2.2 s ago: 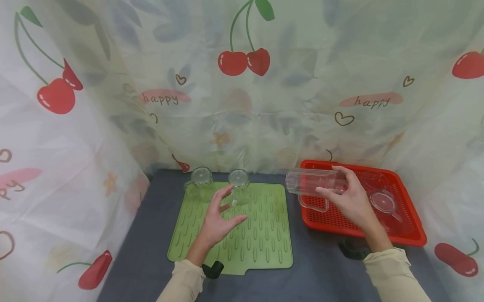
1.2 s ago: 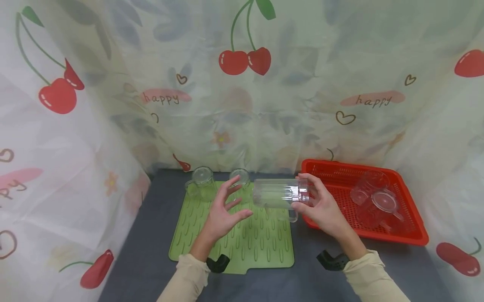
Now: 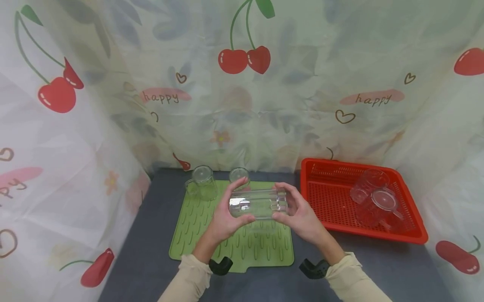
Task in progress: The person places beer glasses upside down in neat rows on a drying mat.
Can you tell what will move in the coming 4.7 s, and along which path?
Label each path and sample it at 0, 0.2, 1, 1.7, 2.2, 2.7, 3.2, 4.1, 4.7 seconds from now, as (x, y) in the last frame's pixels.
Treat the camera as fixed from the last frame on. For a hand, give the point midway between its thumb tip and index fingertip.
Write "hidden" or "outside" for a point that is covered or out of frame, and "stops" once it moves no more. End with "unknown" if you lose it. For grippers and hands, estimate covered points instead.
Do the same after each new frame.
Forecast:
clear glass beer mug: (259, 204) (259, 206) (263, 208) (260, 194) (264, 188) (269, 181) (270, 179) (274, 185) (275, 185)
left hand: (251, 195) (252, 197) (256, 203) (258, 192) (264, 184) (270, 175) (273, 172) (279, 178) (281, 179)
right hand: (272, 198) (272, 199) (274, 197) (293, 191) (306, 187) (312, 186) (313, 186) stops

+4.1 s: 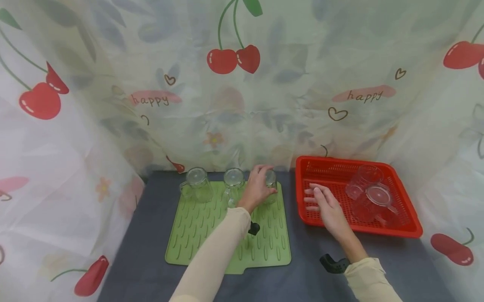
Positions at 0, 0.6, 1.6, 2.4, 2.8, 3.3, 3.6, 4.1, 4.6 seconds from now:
left hand: (274, 177) (276, 179) (277, 177) (266, 185) (257, 190) (249, 196) (246, 199) (238, 204) (235, 206)
right hand: (308, 187) (309, 188) (320, 178) (339, 171) (351, 169) (359, 170) (359, 171) (357, 172) (353, 175)

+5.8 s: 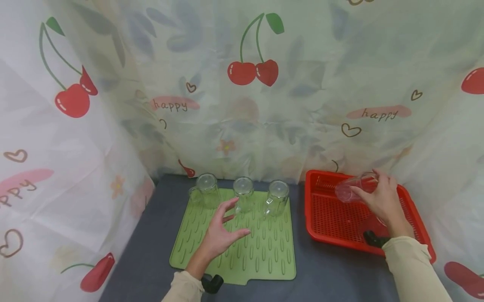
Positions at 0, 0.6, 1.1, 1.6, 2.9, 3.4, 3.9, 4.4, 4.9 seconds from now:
clear glass beer mug: (357, 188) (346, 186) (334, 185) (320, 186) (278, 206) (270, 211) (268, 217) (266, 218) (260, 218)
left hand: (244, 212) (244, 211) (246, 211) (246, 210) (258, 203) (261, 205) (261, 213) (258, 215) (253, 212)
right hand: (358, 177) (352, 173) (344, 176) (333, 177) (295, 198) (287, 203) (283, 209) (280, 212) (284, 210)

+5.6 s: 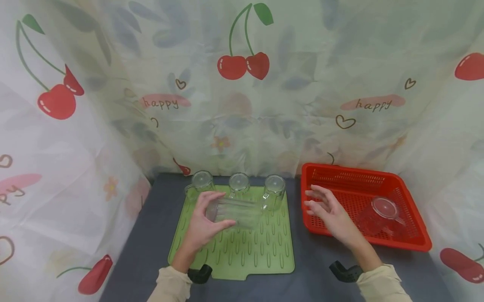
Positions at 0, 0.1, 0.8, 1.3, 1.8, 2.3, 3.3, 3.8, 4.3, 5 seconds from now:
clear glass beer mug: (234, 212) (232, 213) (216, 214) (215, 218) stops
left hand: (232, 206) (230, 205) (221, 205) (221, 209) (223, 211) (226, 210) (222, 201) (223, 198) stops
right hand: (307, 194) (309, 193) (324, 184) (330, 183) (334, 183) (337, 180) (363, 181) (378, 189) (374, 194) (367, 204)

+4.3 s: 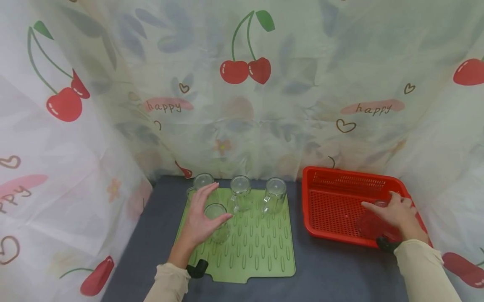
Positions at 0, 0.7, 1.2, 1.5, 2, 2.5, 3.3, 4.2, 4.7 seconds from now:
clear glass beer mug: (377, 220) (376, 219) (368, 208) (360, 201) (345, 194) (324, 196) (302, 203) (276, 210) (269, 214)
left hand: (225, 198) (226, 198) (226, 198) (227, 197) (227, 197) (227, 195) (235, 197) (257, 204) (258, 205)
right hand: (375, 197) (367, 207) (362, 195) (358, 191) (352, 184) (331, 185) (308, 194) (288, 201) (281, 204)

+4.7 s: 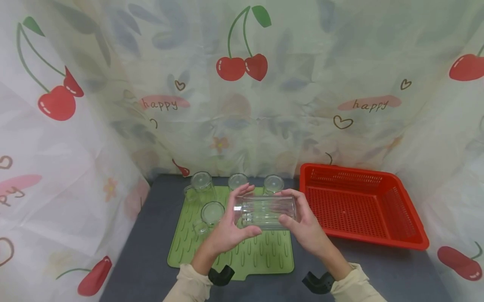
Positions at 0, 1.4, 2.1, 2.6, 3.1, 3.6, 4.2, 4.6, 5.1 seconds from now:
clear glass beer mug: (265, 212) (259, 208) (259, 207) (259, 209) (262, 212) (265, 215) (264, 216) (263, 221) (261, 223)
left hand: (256, 203) (253, 202) (252, 202) (252, 203) (256, 209) (265, 215) (265, 212) stops

